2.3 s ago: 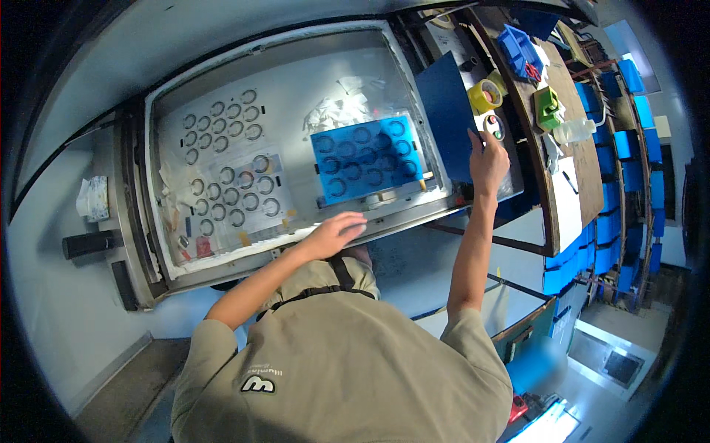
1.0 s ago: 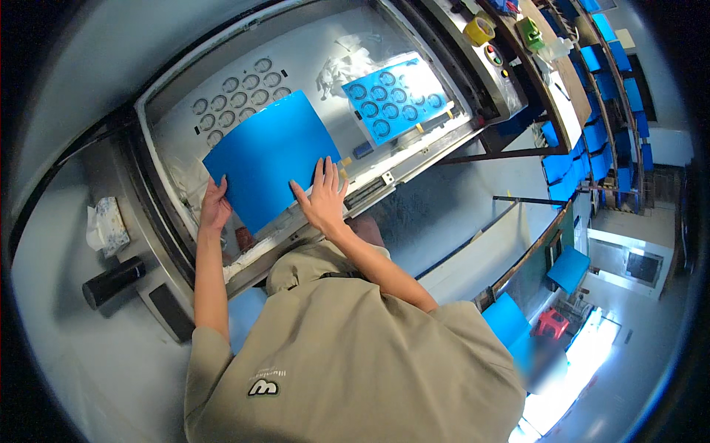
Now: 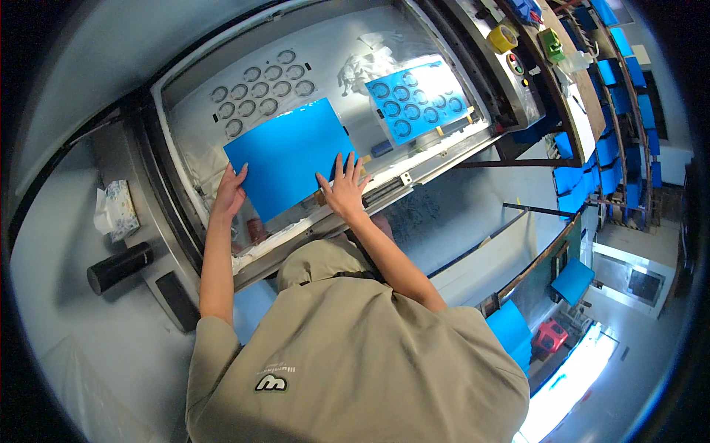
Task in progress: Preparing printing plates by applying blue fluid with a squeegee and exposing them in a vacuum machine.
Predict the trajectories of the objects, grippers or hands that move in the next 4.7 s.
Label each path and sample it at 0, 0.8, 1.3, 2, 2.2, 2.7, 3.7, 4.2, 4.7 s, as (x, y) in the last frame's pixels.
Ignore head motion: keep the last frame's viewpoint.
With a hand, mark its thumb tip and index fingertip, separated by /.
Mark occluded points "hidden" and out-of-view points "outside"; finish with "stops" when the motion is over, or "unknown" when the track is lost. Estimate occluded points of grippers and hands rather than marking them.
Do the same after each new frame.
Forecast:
clear film with ring pattern: (262, 89) (262, 89) (262, 89) (257, 90) (261, 90) (296, 159) (296, 157) (286, 135) (290, 139)
left hand: (244, 165)/(244, 152) (250, 167)/(249, 154) (251, 167)/(249, 154) (243, 95)/(232, 88) (260, 103)/(234, 94) (310, 132)/(301, 119) (332, 178)/(328, 147) (283, 149)/(279, 148) (298, 148)/(292, 149)

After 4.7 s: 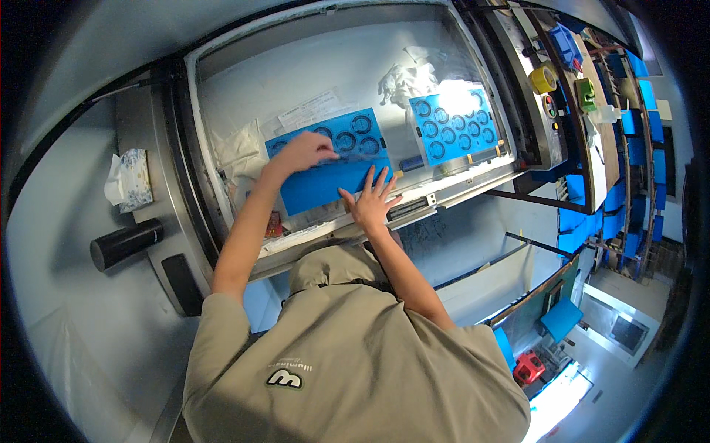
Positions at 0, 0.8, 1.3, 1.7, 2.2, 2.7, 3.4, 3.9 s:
blue printing plate: (330, 164) (349, 165) stops
clear film with ring pattern: (331, 142) (328, 158) (382, 178) stops
black-framed translucent vacuum lid: (155, 28) (155, 28) (155, 28) (266, 52) (371, 100) (355, 98) (363, 103) (357, 95)
left hand: (336, 152)/(328, 151) (367, 169)/(363, 139) (463, 142)/(481, 106) unknown
right hand: (341, 192)/(376, 167) (351, 198)/(374, 173) (376, 208)/(388, 181) (444, 207)/(441, 197) (542, 148)/(531, 127) (403, 164)/(398, 157) (395, 230)/(395, 225) (409, 226)/(409, 229)

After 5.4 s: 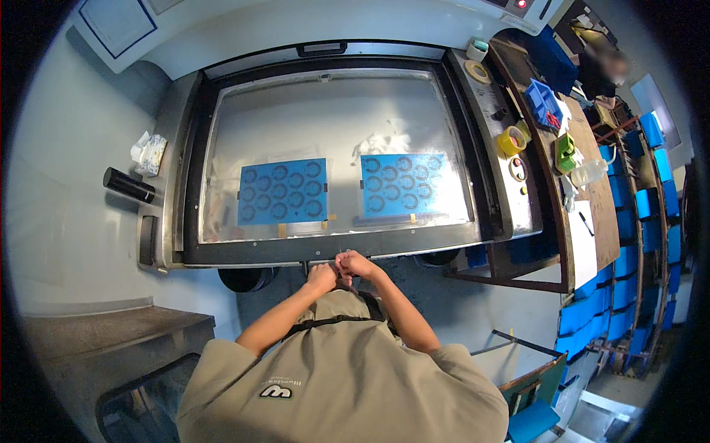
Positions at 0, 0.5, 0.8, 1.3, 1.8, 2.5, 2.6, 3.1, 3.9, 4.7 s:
blue hand roller: hidden hidden hidden hidden hidden (415, 264) (404, 267) (409, 215) (398, 134) (280, 149)
left hand: (333, 279)/(333, 276) (332, 280)/(330, 279) (333, 281)/(330, 279) (333, 282)/(330, 279) (336, 282)/(334, 277) (337, 282)/(335, 278) (337, 282)/(335, 278) (336, 284)/(333, 280) (335, 288)/(330, 284) (263, 324)/(265, 325)
right hand: (341, 265)/(341, 269) (341, 266)/(341, 269) (342, 267)/(340, 269) (342, 267)/(340, 269) (382, 291)/(387, 295) (417, 264)/(422, 260) (430, 267)/(433, 265) (416, 176)/(419, 186) (406, 117)/(409, 122) (269, 131)/(276, 137)

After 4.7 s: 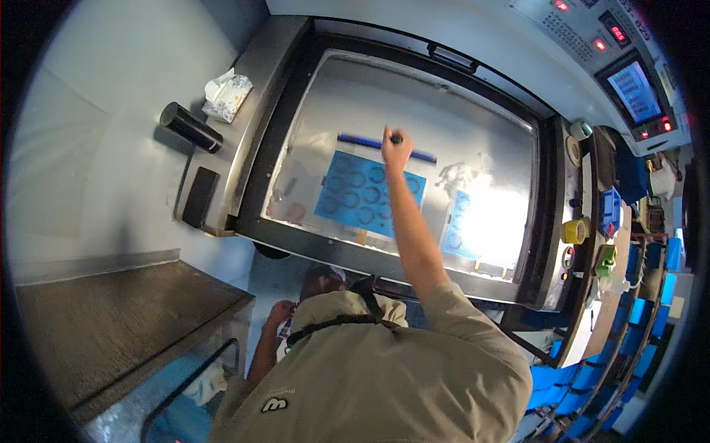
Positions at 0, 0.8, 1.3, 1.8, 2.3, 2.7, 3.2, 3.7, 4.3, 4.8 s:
blue hand roller: (386, 147) (376, 179) (372, 226) (496, 204) (514, 302) (522, 308) (472, 292) (463, 259) stops
black-framed translucent vacuum lid: hidden hidden hidden hidden hidden hidden hidden hidden (427, 162) (438, 152)
left hand: (296, 305)/(296, 305) (289, 309)/(292, 311) (304, 329)/(301, 327) (314, 302)/(316, 304) (333, 293)/(330, 295) (325, 305)/(321, 305) (324, 312)/(322, 310) (365, 253)/(360, 251) (395, 295)/(398, 281) (434, 334)/(449, 324)
right hand: (387, 127)/(391, 137) (388, 149)/(390, 155) (379, 194)/(384, 202) (501, 201)/(502, 211) (534, 269)/(540, 272) (548, 276)/(559, 275) (495, 271)/(495, 272) (459, 295)/(452, 298) (418, 297)/(422, 294) (432, 305)/(427, 304)

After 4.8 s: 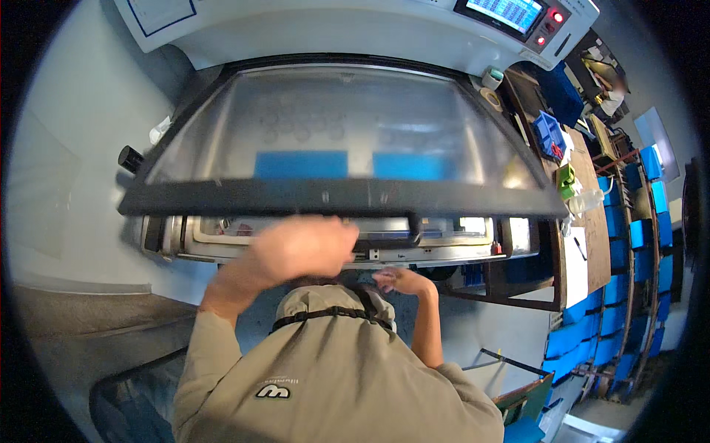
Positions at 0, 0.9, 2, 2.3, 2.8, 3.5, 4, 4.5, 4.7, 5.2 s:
black-framed translucent vacuum lid: (342, 138) (350, 34) (335, 36) stops
blue printing plate: (301, 166) (297, 179) (281, 165) (335, 175) (435, 177) (440, 172) (449, 189) (517, 249) (570, 307) (553, 418)
blue printing plate: (415, 168) (415, 168) (415, 168) (415, 168) (424, 196) (430, 182) (435, 204) (499, 257) (539, 307) (534, 419)
left hand: (335, 264)/(345, 249) outside (253, 193)/(242, 160) (289, 178)/(291, 182) (381, 173)/(379, 179) (378, 176)/(372, 182) (375, 178)/(368, 182) (438, 222)/(440, 216) (493, 273)/(494, 263) (469, 337)/(463, 336)
right hand: (376, 276)/(376, 280) (348, 177)/(356, 171) (326, 167)/(334, 154) (381, 185)/(388, 175) (453, 179)/(459, 178) (456, 174)/(453, 166) (473, 214)/(478, 195) (500, 340)/(494, 289) (501, 334)/(504, 325) (526, 425)/(527, 430)

